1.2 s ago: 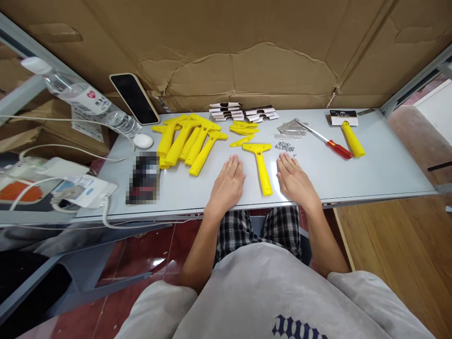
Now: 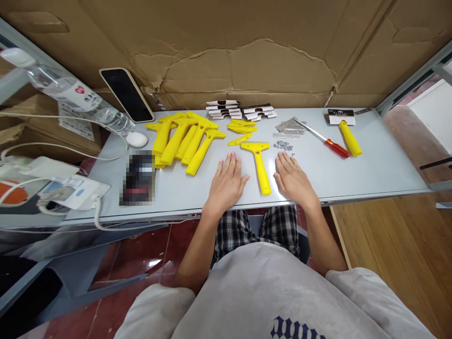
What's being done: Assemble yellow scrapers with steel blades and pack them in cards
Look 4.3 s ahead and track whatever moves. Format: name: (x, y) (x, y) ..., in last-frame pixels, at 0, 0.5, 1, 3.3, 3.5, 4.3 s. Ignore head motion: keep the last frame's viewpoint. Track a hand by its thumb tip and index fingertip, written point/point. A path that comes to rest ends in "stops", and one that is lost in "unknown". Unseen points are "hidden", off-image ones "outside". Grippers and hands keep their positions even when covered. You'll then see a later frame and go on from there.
left hand: (246, 175)/(239, 159) (246, 175)/(240, 159) (240, 165)/(242, 156) (239, 146)/(247, 138) stops

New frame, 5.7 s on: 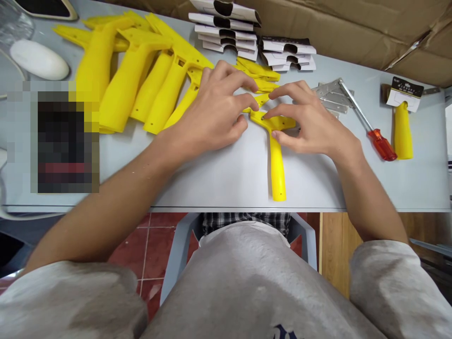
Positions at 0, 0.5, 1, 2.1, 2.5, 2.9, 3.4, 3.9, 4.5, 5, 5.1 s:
left hand: (248, 113)/(257, 114) (247, 114)/(252, 120) (244, 116)/(251, 117) (254, 167)/(255, 140) (250, 165)/(248, 141) (255, 166)/(250, 139) (259, 167)/(253, 139) (258, 167)/(253, 140) (256, 167)/(251, 139) (250, 121)/(254, 109) (251, 115)/(256, 101)
right hand: (274, 134)/(263, 119) (270, 137)/(265, 122) (267, 139)/(264, 121) (298, 170)/(293, 145) (298, 167)/(297, 143) (287, 172)/(295, 142) (285, 173)/(294, 142) (285, 172)/(293, 142) (284, 170)/(293, 143) (314, 131)/(303, 127) (312, 130)/(301, 128)

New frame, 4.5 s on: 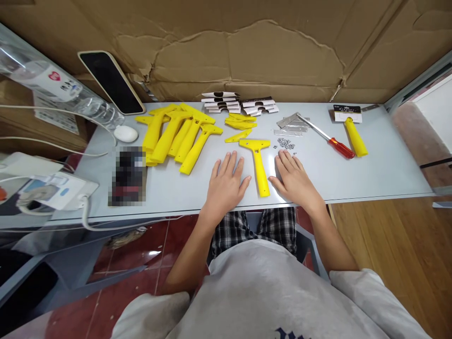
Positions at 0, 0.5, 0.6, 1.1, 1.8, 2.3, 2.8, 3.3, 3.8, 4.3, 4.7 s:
yellow plastic scraper: (259, 164) (259, 164) (259, 164) (259, 164) (258, 164) (254, 165) (247, 165) (246, 164) (247, 164) (248, 163) (248, 160)
left hand: (247, 176)/(242, 159) (238, 146)/(241, 139) (238, 142)/(242, 134) (238, 146)/(247, 135) (267, 165)/(253, 140) (254, 168)/(253, 148) (253, 160)/(245, 144) (249, 159)/(242, 146) (250, 159)/(242, 139) stops
right hand: (269, 177)/(274, 157) (285, 146)/(278, 144) (284, 145)/(278, 146) (281, 143)/(277, 147) (279, 145)/(277, 148) unknown

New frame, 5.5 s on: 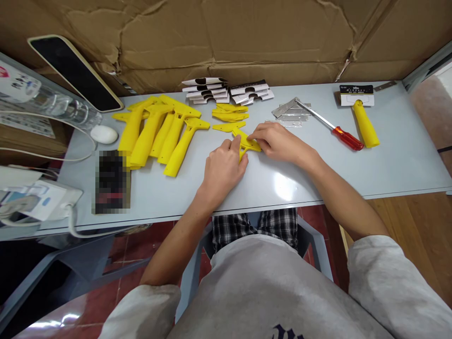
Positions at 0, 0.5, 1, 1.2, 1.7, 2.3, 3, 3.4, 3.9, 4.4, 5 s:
yellow plastic scraper: (240, 157) (241, 156) (240, 156) (240, 156) (241, 157) (229, 162) (220, 159) (218, 156) (218, 158) (218, 158) (222, 161)
steel scraper blade: hidden (251, 137) (250, 137) (249, 136) (246, 135) (243, 131) (238, 127) (236, 125) (233, 124) (234, 125) (237, 128)
small metal screw: hidden hidden hidden hidden hidden hidden hidden (270, 143) (253, 138) (252, 138) hidden
left hand: (242, 155)/(238, 136) (242, 155)/(240, 140) (241, 156)/(240, 141) (241, 155)/(241, 141) (239, 156)/(236, 142) (237, 153)/(239, 152) (231, 146)/(227, 155) (226, 145)/(223, 153) (228, 140)/(224, 151) (226, 143)/(224, 156) (231, 151)/(230, 160)
right hand: (261, 140)/(246, 141) (263, 139)/(249, 136) (259, 139)/(248, 137) (259, 139)/(249, 136) (257, 139)/(249, 138) (264, 123)/(259, 124) (271, 139)/(266, 139) (273, 141)/(273, 144) (253, 137)/(253, 139) (251, 138)/(251, 141) (250, 148)/(249, 149)

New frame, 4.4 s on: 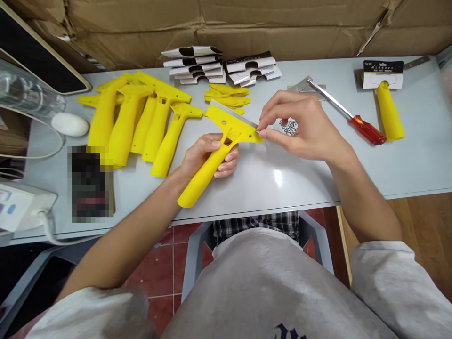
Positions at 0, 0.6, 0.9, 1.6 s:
left hand: (225, 139)/(223, 153) (232, 150)/(231, 158) (233, 153)/(232, 157) (233, 150)/(233, 155)
right hand: (257, 132)/(256, 134) (255, 144)/(254, 145) (258, 144)/(258, 147) (256, 143)/(259, 140)

